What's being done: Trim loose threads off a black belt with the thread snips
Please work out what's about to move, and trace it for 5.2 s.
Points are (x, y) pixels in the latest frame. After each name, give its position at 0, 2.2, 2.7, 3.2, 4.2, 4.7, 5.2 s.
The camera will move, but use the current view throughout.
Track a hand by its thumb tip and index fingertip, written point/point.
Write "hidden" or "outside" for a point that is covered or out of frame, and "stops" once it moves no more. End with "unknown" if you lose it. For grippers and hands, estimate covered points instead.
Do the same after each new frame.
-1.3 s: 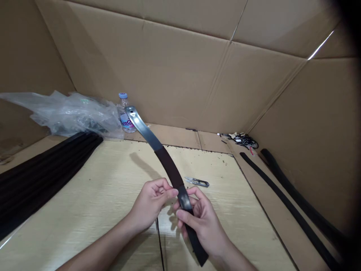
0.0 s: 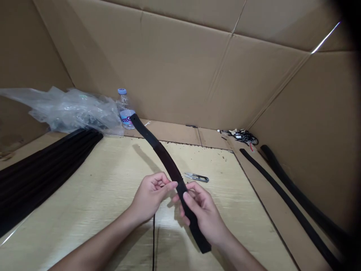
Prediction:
black belt strap with brown wrapped middle: (174, 173) (151, 138) (147, 231) outside outside outside outside
thin dark brown cord: (154, 241) (237, 251) outside hidden hidden outside outside
left hand: (178, 182)/(169, 190) (165, 161)/(135, 169) (142, 241)/(137, 229) unknown
right hand: (185, 194)/(182, 193) outside outside unknown

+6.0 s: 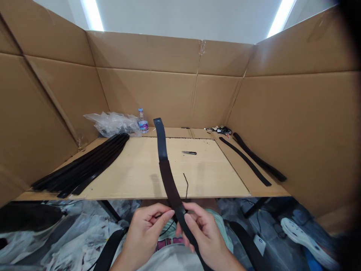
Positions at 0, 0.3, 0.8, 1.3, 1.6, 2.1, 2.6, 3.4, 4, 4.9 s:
black belt strap with brown wrapped middle: (171, 192) (164, 193) (174, 193) (173, 192) (175, 192) (168, 193) (175, 193) (166, 191) (166, 193) (170, 190)
left hand: (174, 213)/(176, 219) (179, 212)/(177, 211) (179, 211)/(179, 224) (179, 208)/(176, 217) (181, 213)/(173, 220) (182, 214)/(176, 220) (181, 214)/(173, 220) (181, 214)/(172, 216) (183, 218)/(178, 216) (180, 212)/(172, 217)
right hand: (186, 215)/(177, 207) (181, 221)/(174, 208) (185, 211)/(187, 216) (184, 212)/(182, 212) (181, 224)/(186, 218) (179, 225)/(182, 216) (178, 231)/(183, 219) (182, 222)/(180, 213) (179, 226)/(178, 212) (183, 219)/(181, 213)

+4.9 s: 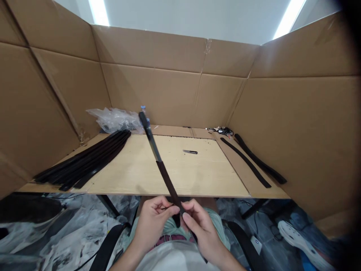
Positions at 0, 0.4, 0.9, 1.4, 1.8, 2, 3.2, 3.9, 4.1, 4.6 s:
black belt strap with brown wrapped middle: (170, 187) (169, 188) (181, 189) (182, 191) (171, 188) (170, 188) (174, 190) (175, 189) (173, 185) (173, 188)
left hand: (181, 209)/(172, 214) (182, 211)/(172, 218) (182, 212)/(175, 219) (184, 209)/(183, 219) (185, 214)/(179, 212) (184, 212)/(184, 213) (184, 209)/(182, 220) (183, 212)/(176, 219) (180, 206)/(173, 214) (183, 213)/(176, 216)
right hand: (184, 215)/(182, 210) (184, 214)/(182, 216) (177, 227)/(188, 217) (189, 204)/(189, 220) (179, 217)/(179, 205) (182, 215)/(184, 217) (189, 204)/(186, 220) (181, 221)/(187, 217) (185, 214)/(186, 213) (178, 229)/(184, 215)

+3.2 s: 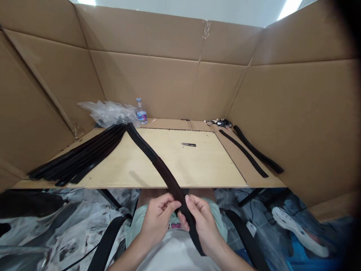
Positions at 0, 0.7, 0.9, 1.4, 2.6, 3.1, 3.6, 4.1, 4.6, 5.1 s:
left hand: (182, 201)/(180, 211) (181, 204)/(174, 211) (177, 198)/(171, 206) (181, 205)/(174, 207) (181, 203)/(176, 211) (181, 202)/(177, 212) (180, 202)/(172, 207) (179, 203)/(171, 208) (181, 204)/(171, 205) (180, 202)/(173, 211)
right hand: (186, 195)/(184, 211) (179, 212)/(184, 208) (182, 206)/(183, 205) (176, 220)/(182, 206) (187, 198)/(189, 211) (187, 197)/(189, 211) (181, 207)/(179, 199) (185, 199)/(187, 208) (182, 205)/(180, 201) (179, 209)/(178, 210)

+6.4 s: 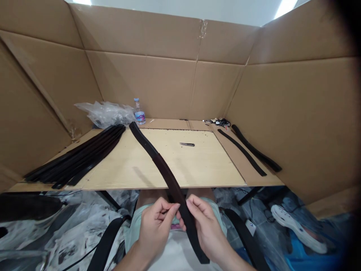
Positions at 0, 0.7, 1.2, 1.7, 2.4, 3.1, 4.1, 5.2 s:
black belt strap with brown wrapped middle: (173, 185) (172, 185) (170, 186) (173, 186) (168, 188) (165, 174) (163, 169) (162, 160)
left hand: (178, 206)/(175, 216) (178, 210)/(176, 219) (176, 209)/(174, 216) (175, 204)/(176, 210) (178, 204)/(176, 204) (178, 183)/(173, 180) (174, 175)/(173, 172) (175, 162)/(174, 160)
right hand: (186, 200)/(186, 212) (186, 201)/(188, 217) (185, 209)/(183, 218) (185, 205)/(179, 200) (179, 202)/(177, 206) (176, 174)/(177, 186) (176, 170)/(173, 172) (188, 149)/(187, 153)

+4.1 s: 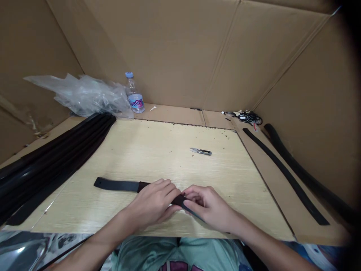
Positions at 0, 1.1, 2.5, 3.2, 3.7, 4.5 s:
black belt strap with brown wrapped middle: (165, 193) (165, 175) stops
black thread snips: (201, 151) (206, 165) (197, 179) stops
left hand: (181, 208)/(179, 198) (184, 183)/(181, 176) (184, 182)/(181, 175) stops
right hand: (185, 201)/(180, 201) (204, 163)/(202, 167) (191, 179)/(200, 188) stops

